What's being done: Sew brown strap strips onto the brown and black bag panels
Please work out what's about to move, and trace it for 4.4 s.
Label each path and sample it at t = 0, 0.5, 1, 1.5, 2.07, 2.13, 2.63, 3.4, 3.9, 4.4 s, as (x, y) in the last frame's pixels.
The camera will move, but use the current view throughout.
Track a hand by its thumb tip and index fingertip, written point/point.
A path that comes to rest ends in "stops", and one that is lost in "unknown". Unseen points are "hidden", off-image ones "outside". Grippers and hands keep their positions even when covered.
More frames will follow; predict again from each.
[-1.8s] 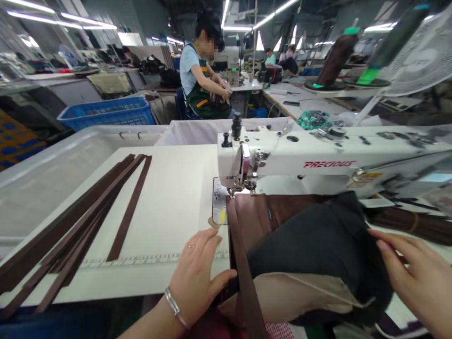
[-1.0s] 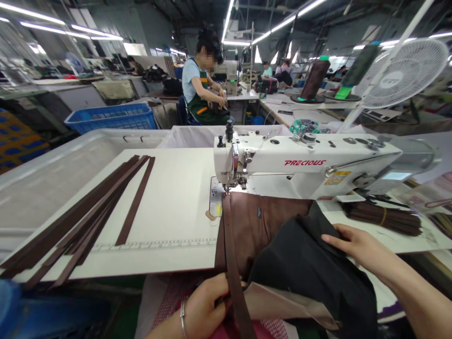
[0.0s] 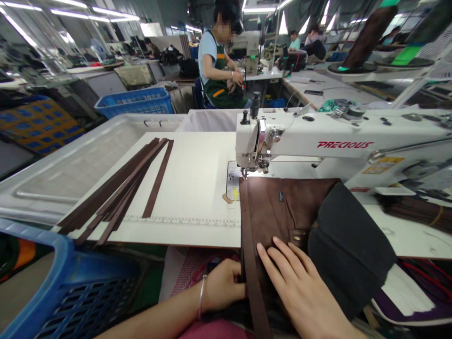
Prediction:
brown, black and beige bag panel: (311, 245) (307, 244) (305, 244) (305, 242) (305, 228) (306, 223) (301, 212) (299, 222) (305, 226) (308, 231)
brown strap strip: (250, 259) (250, 259) (253, 260) (238, 211) (244, 249) (244, 244) (246, 234) (248, 228) (243, 227) (241, 231)
left hand: (266, 300)/(268, 289) (282, 308)/(278, 311) (243, 227)/(250, 220) (242, 223)/(245, 226) (241, 245)/(252, 227) (241, 243)/(251, 227) (244, 233)/(251, 221) (242, 210)/(251, 201) (248, 213)/(251, 201) (247, 211)/(260, 201)
right hand: (279, 280)/(261, 248) (294, 281)/(266, 258) (287, 286)/(258, 266) (289, 289)/(258, 265) (272, 259)/(259, 234) (271, 244)/(261, 220) (267, 229)/(257, 207) (262, 206)/(254, 190) unknown

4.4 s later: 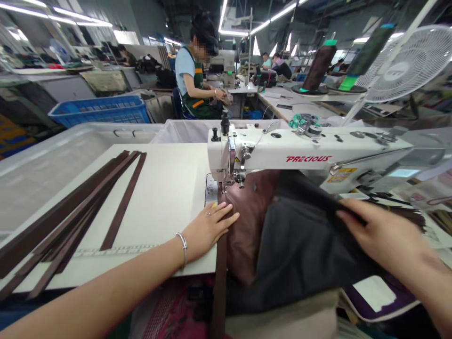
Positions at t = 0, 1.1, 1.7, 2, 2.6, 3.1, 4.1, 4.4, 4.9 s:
brown, black and beige bag panel: (286, 243) (290, 237) (276, 241) (273, 246) (270, 243) (276, 236) (271, 221) (274, 217) (266, 236)
brown strap strip: (222, 250) (227, 254) (226, 256) (225, 240) (223, 237) (226, 249) (229, 230) (229, 218) (227, 219)
left hand: (227, 227)/(239, 215) (248, 297)/(246, 283) (214, 281)/(220, 246) (219, 270)/(226, 256) (219, 252)/(221, 260) (220, 265)/(229, 258) (221, 227)/(225, 224) (221, 216)/(225, 215) (220, 212)/(225, 211)
right hand: (336, 216)/(333, 210) (277, 265)/(251, 244) (262, 272)/(248, 255) (249, 281)/(232, 265) (246, 279)/(232, 267) (255, 278)/(228, 260) (243, 237)/(227, 226) (243, 225)/(227, 216) (243, 209)/(226, 205)

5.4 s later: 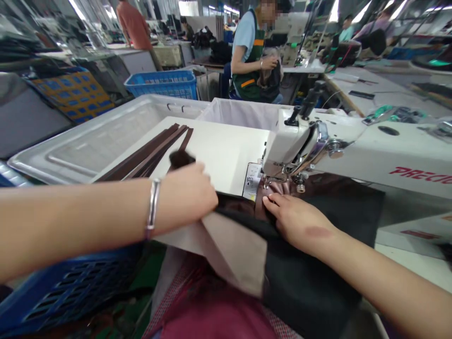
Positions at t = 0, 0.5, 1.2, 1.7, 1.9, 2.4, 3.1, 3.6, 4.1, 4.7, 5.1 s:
brown, black and beige bag panel: (297, 254) (297, 258) (282, 259) (282, 255) (282, 254) (283, 252) (283, 247) (281, 252) (279, 254) (279, 255) (278, 250)
brown strap strip: (261, 200) (264, 190) (261, 198) (260, 197) (262, 195) (264, 196) (264, 194) (268, 195) (267, 194) (260, 199) (260, 199)
left hand: (211, 186)/(202, 195) (267, 291)/(285, 256) (262, 224)/(253, 213) (257, 215)/(257, 200) (251, 200)/(260, 202) (257, 199)/(266, 199) (262, 202)/(265, 198) (263, 211)/(262, 203) (261, 207)/(261, 204) (256, 210)/(256, 192) (244, 198)/(260, 189)
right hand: (279, 215)/(264, 200) (268, 211)/(261, 208) (267, 218)/(264, 217) (267, 209)/(263, 208) (270, 204)/(265, 204) (273, 201)/(271, 200) (274, 201)/(272, 199) (266, 206)/(265, 207) (267, 207)/(267, 207) (272, 215)/(265, 219) (267, 215)/(265, 218)

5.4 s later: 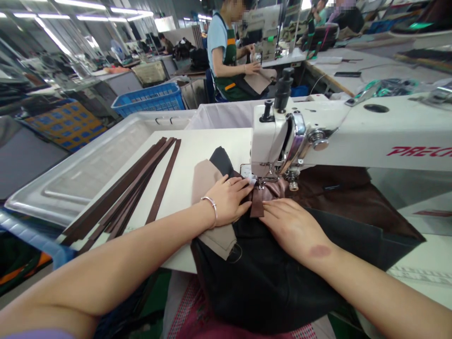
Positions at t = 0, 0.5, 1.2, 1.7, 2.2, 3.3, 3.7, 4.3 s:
brown, black and beige bag panel: (282, 256) (293, 265) (274, 264) (272, 256) (270, 253) (267, 249) stops
left hand: (251, 204)/(256, 187) (270, 278)/(262, 236) (241, 219)/(251, 211) (253, 215)/(253, 209) (259, 200)/(254, 207) (260, 203)/(255, 209) (256, 209)/(257, 207) (259, 212)/(259, 205)
right hand: (266, 220)/(259, 218) (266, 223)/(261, 225) (262, 233)/(260, 229) (266, 235)/(263, 230) (268, 235)/(259, 227) (268, 233)/(259, 220) (270, 221)/(260, 214) (263, 217)/(263, 212)

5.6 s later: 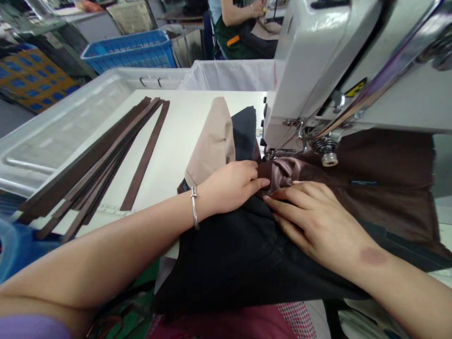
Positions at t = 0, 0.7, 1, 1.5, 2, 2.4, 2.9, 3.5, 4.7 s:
brown, black and beige bag panel: (275, 240) (277, 239) (280, 242) (282, 240) (278, 231) (274, 229) (275, 228) (276, 224) (274, 210)
brown strap strip: (265, 175) (272, 176) (269, 197) (267, 193) (268, 178) (266, 172) (268, 187) (268, 179) (268, 174)
left hand: (269, 181)/(260, 191) (274, 188)/(264, 192) (263, 207)/(268, 199) (263, 204)/(268, 198) (269, 192)/(264, 191) (267, 174)/(252, 189) (262, 193)/(266, 191) (263, 189)/(265, 188) (263, 175)/(267, 177)
right hand: (278, 217)/(266, 204) (280, 217)/(267, 206) (282, 213)/(272, 201) (279, 213)/(268, 199) (279, 204)/(273, 192) (280, 208)/(268, 196) (282, 207)/(274, 194) (281, 203)/(270, 188) (284, 188)/(272, 174)

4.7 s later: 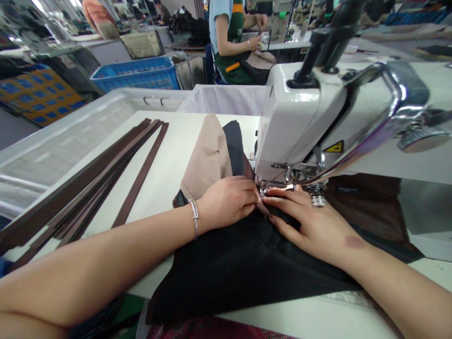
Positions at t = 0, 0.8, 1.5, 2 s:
left hand: (256, 204)/(261, 204) (255, 202)/(260, 203) (251, 199)/(257, 197) (245, 186)/(252, 188)
right hand: (278, 218)/(266, 202) (277, 216)/(265, 200) (272, 206)/(264, 198) (262, 200)/(259, 198)

